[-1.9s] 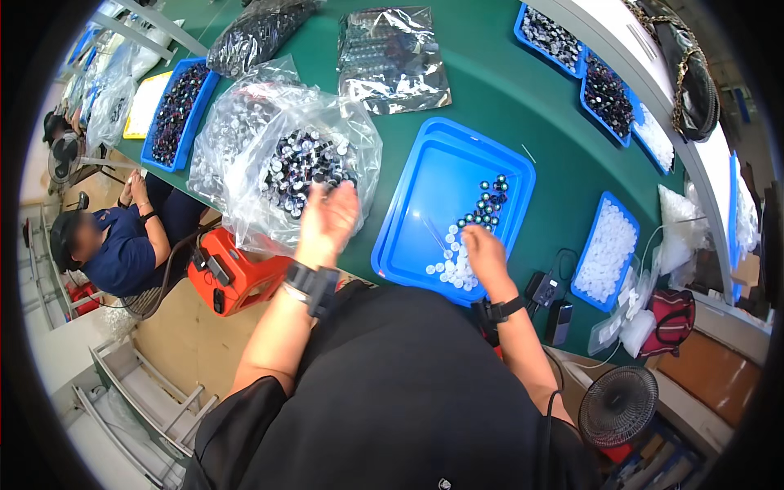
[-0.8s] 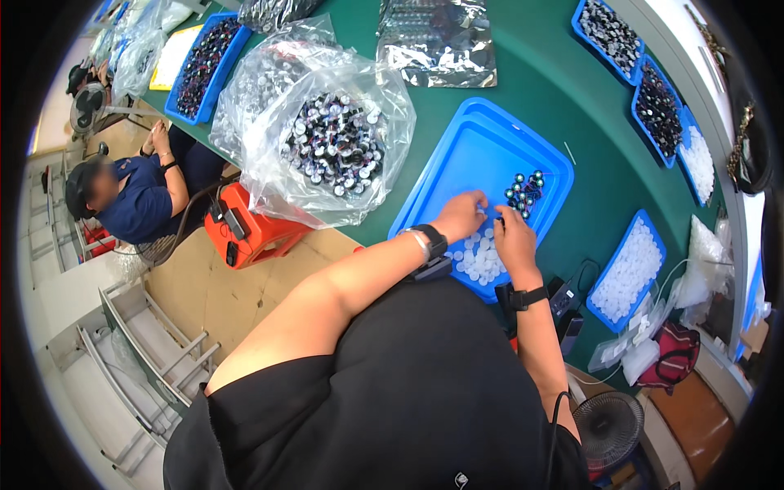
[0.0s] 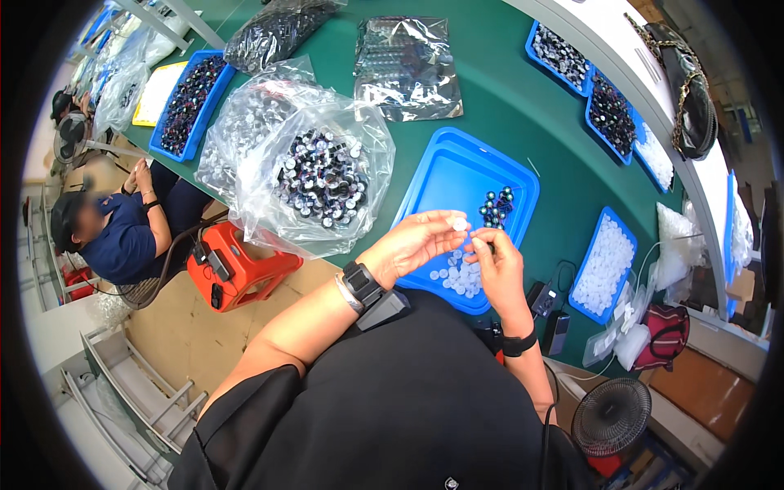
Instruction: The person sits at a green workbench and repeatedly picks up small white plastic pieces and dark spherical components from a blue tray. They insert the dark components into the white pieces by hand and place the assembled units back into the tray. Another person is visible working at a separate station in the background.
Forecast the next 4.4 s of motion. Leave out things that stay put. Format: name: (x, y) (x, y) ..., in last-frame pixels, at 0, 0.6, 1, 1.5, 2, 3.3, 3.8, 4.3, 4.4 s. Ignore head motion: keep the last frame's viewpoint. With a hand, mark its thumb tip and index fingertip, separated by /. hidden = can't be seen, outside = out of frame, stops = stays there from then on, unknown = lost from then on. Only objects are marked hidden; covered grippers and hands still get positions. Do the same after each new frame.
small white plastic cap: (459, 224) (457, 230) (459, 233) (460, 232) (462, 236) stops
dark round component: hidden (501, 259) (498, 258) (498, 256) (495, 257) (486, 249) (483, 249) (478, 244) (477, 243)
left hand: (453, 218)/(461, 218) (452, 221)/(463, 224) (450, 217)/(469, 233) (450, 218)/(467, 233) (453, 222)/(468, 238) (458, 227)/(464, 239) (460, 233)/(469, 240) (469, 244)/(471, 241) (468, 245)/(469, 238)

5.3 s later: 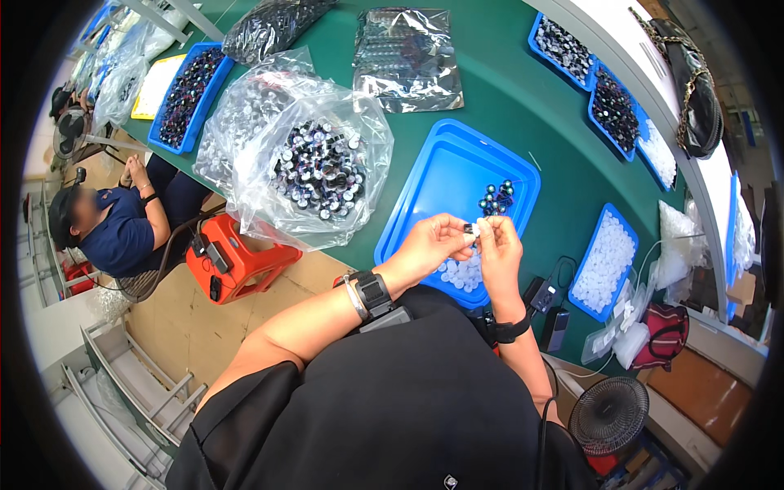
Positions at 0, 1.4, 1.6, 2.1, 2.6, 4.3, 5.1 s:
small white plastic cap: (475, 229) (452, 239) (443, 242) hidden hidden hidden hidden
dark round component: (468, 228) (455, 241) (446, 243) hidden hidden hidden hidden
left hand: (470, 234)/(469, 233) (450, 227)/(464, 242) (441, 229)/(453, 242) (366, 168)/(375, 172) (448, 245)/(449, 240) (456, 220)/(466, 219) (450, 217)/(462, 217)
right hand: (480, 222)/(481, 229) (449, 245)/(457, 238) (439, 250)/(447, 241) (487, 229)/(485, 222) (484, 236)/(488, 232) (478, 223)/(481, 224) (474, 234)/(479, 233)

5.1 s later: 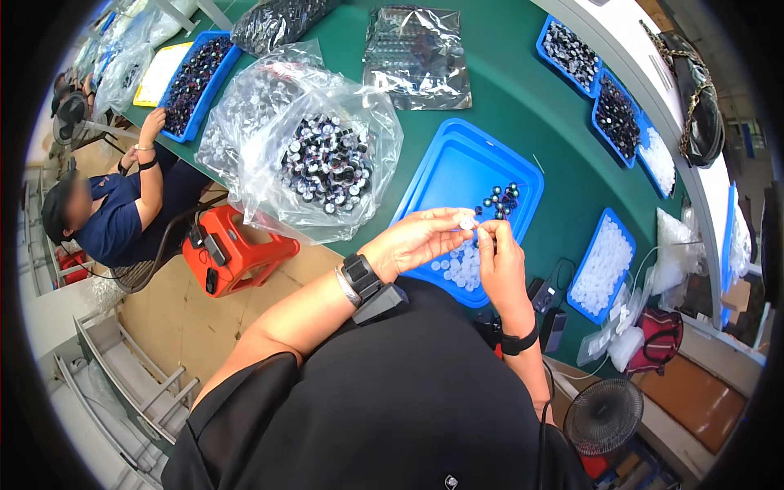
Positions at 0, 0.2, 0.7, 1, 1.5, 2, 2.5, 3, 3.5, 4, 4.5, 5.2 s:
small white plastic cap: (467, 222) (465, 222) (467, 223) (468, 225) (468, 229) (468, 231) (470, 229) (469, 230) (468, 229) (468, 227) (468, 235) (477, 235)
dark round component: hidden hidden hidden hidden hidden hidden hidden (490, 247) (488, 245) hidden hidden (470, 235)
left hand: (459, 214)/(470, 215) (457, 214)/(468, 214) (461, 214)/(469, 214) (460, 216)/(468, 215) (460, 221)/(470, 221) (462, 224)/(470, 224) (463, 223)/(467, 223) (462, 222)/(468, 225) (461, 219)/(468, 225) (464, 224)/(469, 225) (472, 235)/(472, 230) (476, 236)/(476, 228)

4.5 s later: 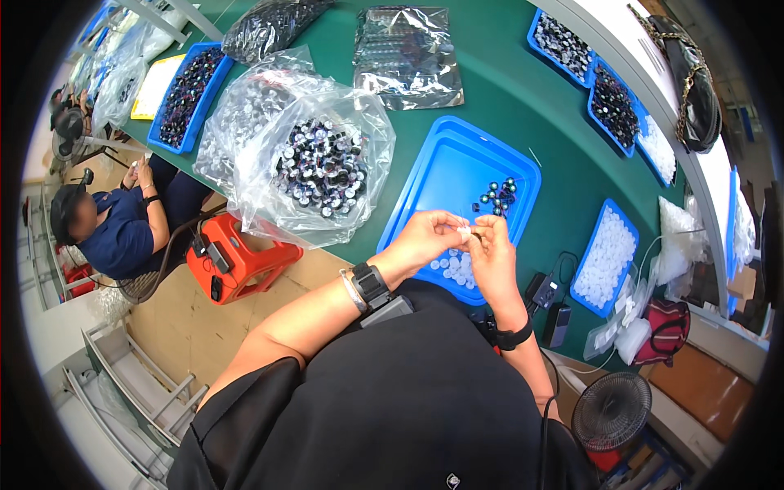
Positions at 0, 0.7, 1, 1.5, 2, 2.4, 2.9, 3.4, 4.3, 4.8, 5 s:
small white plastic cap: (464, 233) (472, 233) (473, 230) (480, 223) (480, 227) (477, 228) (477, 227) (474, 226) (473, 220) (464, 225) (459, 230)
left hand: (468, 233)/(468, 227) (471, 234)/(472, 226) (470, 228)/(471, 230) (472, 234)/(476, 224) (473, 237)/(475, 228) (472, 237)/(473, 230) (471, 235)/(474, 229) (467, 237)/(468, 228) (469, 227)/(471, 221) (458, 217)/(472, 231) (456, 219)/(468, 232)
right hand: (472, 235)/(474, 228) (480, 221)/(481, 224) (481, 223)/(485, 225) (483, 218)/(477, 223) (482, 220)/(481, 227) (481, 222)/(481, 228) (481, 220)/(477, 226) (475, 221)/(476, 226) (482, 214)/(477, 222) (462, 232)/(469, 220) (456, 237)/(467, 227)

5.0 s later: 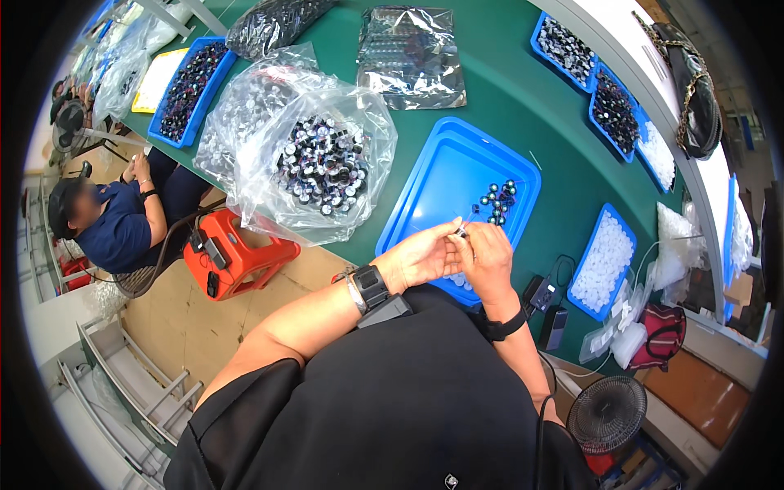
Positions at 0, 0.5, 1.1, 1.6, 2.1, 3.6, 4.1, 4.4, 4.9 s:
dark round component: (463, 233) (401, 222) hidden hidden hidden hidden hidden hidden hidden
left hand: (456, 219)/(468, 233) (391, 207)/(407, 216) (453, 248)/(450, 240) (465, 221)/(463, 218) (454, 208)/(463, 210) (449, 209)/(465, 217) (447, 210)/(462, 223) stops
right hand: (456, 238)/(467, 228) (437, 242)/(442, 234) (480, 217)/(485, 210) (486, 222)/(486, 226) (475, 230)/(477, 230) (471, 227)/(468, 231) (468, 231)/(469, 231) stops

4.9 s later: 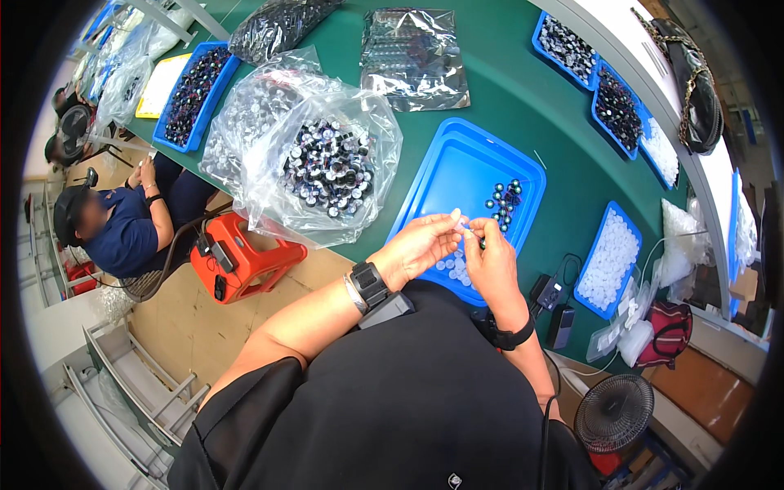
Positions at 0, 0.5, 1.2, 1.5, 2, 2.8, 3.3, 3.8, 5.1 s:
small white plastic cap: (462, 223) (461, 226) (462, 223) (464, 226) (458, 229) (476, 229) (474, 229) (478, 230) (475, 221)
dark round component: (481, 244) (479, 242) (477, 238) hidden hidden (473, 235) (467, 228) (469, 229) (468, 220)
left hand: (455, 212)/(463, 222) (453, 213)/(459, 226) (456, 216)/(464, 228) (456, 218)/(463, 221) (464, 237)/(460, 219) (467, 229)/(470, 232) (469, 232)/(473, 232) (469, 233)/(476, 232) (470, 225)/(475, 225)
right hand: (470, 233)/(475, 230) (469, 235)/(473, 234) (468, 228)/(473, 230) (467, 230)/(466, 229) (464, 231)/(465, 227) (480, 222)/(484, 223) (482, 224)/(485, 225) (482, 224)/(482, 224) (490, 214)/(480, 218)

